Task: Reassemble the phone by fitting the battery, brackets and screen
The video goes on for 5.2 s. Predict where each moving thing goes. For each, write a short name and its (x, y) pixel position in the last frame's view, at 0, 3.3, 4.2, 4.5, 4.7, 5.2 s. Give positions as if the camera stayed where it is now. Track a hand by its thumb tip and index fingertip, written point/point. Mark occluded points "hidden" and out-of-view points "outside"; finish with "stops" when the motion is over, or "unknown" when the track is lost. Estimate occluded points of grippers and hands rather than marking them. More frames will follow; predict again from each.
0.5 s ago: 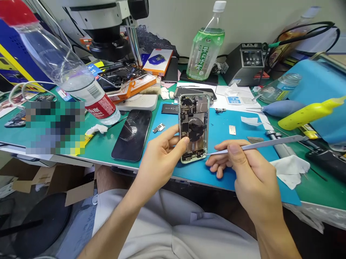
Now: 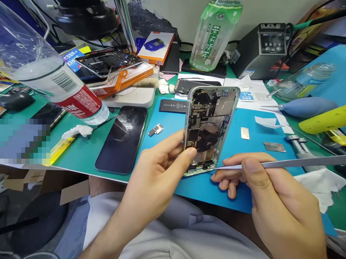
open phone chassis: (209, 131) (228, 131) (218, 139) stops
long metal tweezers: (281, 164) hidden (279, 168) (284, 167) (281, 168) (289, 168)
left hand: (200, 148)/(211, 130) (199, 156)/(213, 132) (204, 155)/(208, 134) (206, 155)/(207, 134) stops

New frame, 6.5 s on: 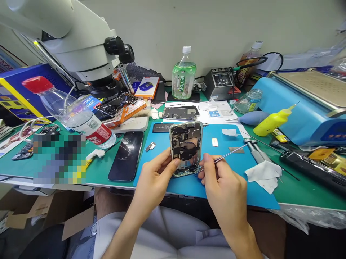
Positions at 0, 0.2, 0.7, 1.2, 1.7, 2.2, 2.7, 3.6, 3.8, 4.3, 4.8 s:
open phone chassis: (186, 149) (185, 149) (178, 148) (177, 150) (174, 145) (180, 144) (182, 143) (183, 145) stops
long metal tweezers: (222, 158) (222, 158) (240, 161) (243, 159) (247, 164) (231, 158) (223, 156) (217, 155) (216, 157) (216, 157) (218, 156)
right hand: (203, 155)/(202, 168) (206, 154)/(203, 167) (215, 157)/(213, 165) (222, 155)/(211, 163) (215, 155)/(210, 153) (207, 159)/(197, 166) (202, 158)/(194, 165) (199, 158)/(193, 166) (199, 158)/(192, 165) (201, 158)/(193, 166) (202, 157)/(194, 166)

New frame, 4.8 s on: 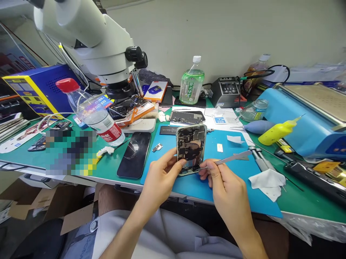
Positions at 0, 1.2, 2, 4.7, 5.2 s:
open phone chassis: (191, 150) (185, 161) (195, 167) stops
long metal tweezers: (224, 160) (320, 195) (276, 166) hidden hidden
left hand: (186, 159)/(187, 150) (177, 154)/(179, 148) (87, 145)/(91, 139) (153, 193)/(161, 183) (188, 182)/(177, 147)
right hand: (208, 161)/(199, 169) (295, 173)/(266, 169) (280, 161)/(259, 159) unknown

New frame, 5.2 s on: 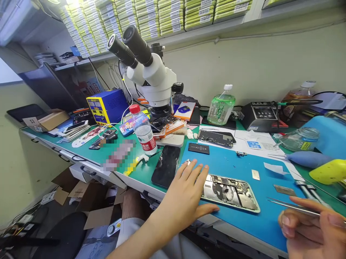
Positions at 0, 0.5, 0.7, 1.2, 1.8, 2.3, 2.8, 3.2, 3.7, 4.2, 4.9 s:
open phone chassis: (228, 193) (224, 187) (226, 186) (229, 188) (224, 186) stops
long metal tweezers: hidden (310, 211) (317, 213) (277, 199) (307, 202) (298, 201) (233, 187) (231, 187) (229, 185) (231, 186) (228, 184)
left hand: (220, 207)/(209, 167) (218, 207)/(211, 168) (215, 201)/(218, 173) (211, 195)/(221, 176) (209, 192)/(217, 170) (206, 178)/(209, 169) (205, 176)/(209, 169) stops

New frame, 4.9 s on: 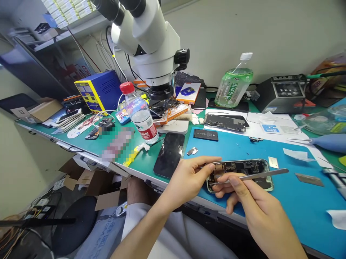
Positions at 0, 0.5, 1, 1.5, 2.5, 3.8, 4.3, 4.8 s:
open phone chassis: (240, 176) (240, 177) (240, 176) (239, 178) (232, 185) (236, 185) (238, 185) (239, 184)
long metal tweezers: (250, 177) (248, 177) (249, 176) (248, 178) hidden hidden outside outside
white cleaning cloth: (338, 220) (338, 220) (338, 220) (338, 220) (338, 220) outside outside outside
left hand: (215, 164)/(222, 158) (215, 164)/(222, 158) (215, 164)/(223, 159) (217, 166)/(222, 161) (229, 199)/(224, 168) (222, 189)/(228, 168) (222, 191)/(227, 166) (221, 192)/(223, 158)
right hand: (230, 173)/(217, 182) (229, 175)/(215, 180) (229, 174)/(215, 178) (231, 173)/(216, 179) outside outside outside (317, 204)/(285, 194)

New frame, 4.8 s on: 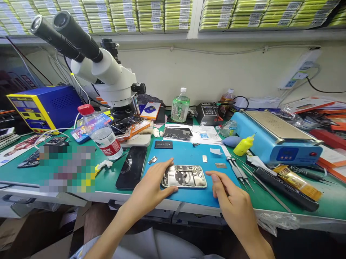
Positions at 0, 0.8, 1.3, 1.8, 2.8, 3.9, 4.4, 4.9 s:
small black and silver phone module: (153, 160) (153, 160) (153, 160) (154, 160) (182, 189) (182, 191) (182, 191) hidden
left hand: (173, 186)/(173, 159) (175, 189)/(171, 163) (183, 181)/(175, 162) (156, 162)/(155, 161) (187, 192)/(187, 190) (181, 195)/(187, 194) stops
right hand: (212, 175)/(205, 175) (214, 173)/(207, 174) (213, 174)/(207, 174) (212, 174)/(206, 174) (211, 174)/(205, 176) (211, 174)/(205, 176) (210, 175)/(204, 176) (230, 171)/(220, 169)

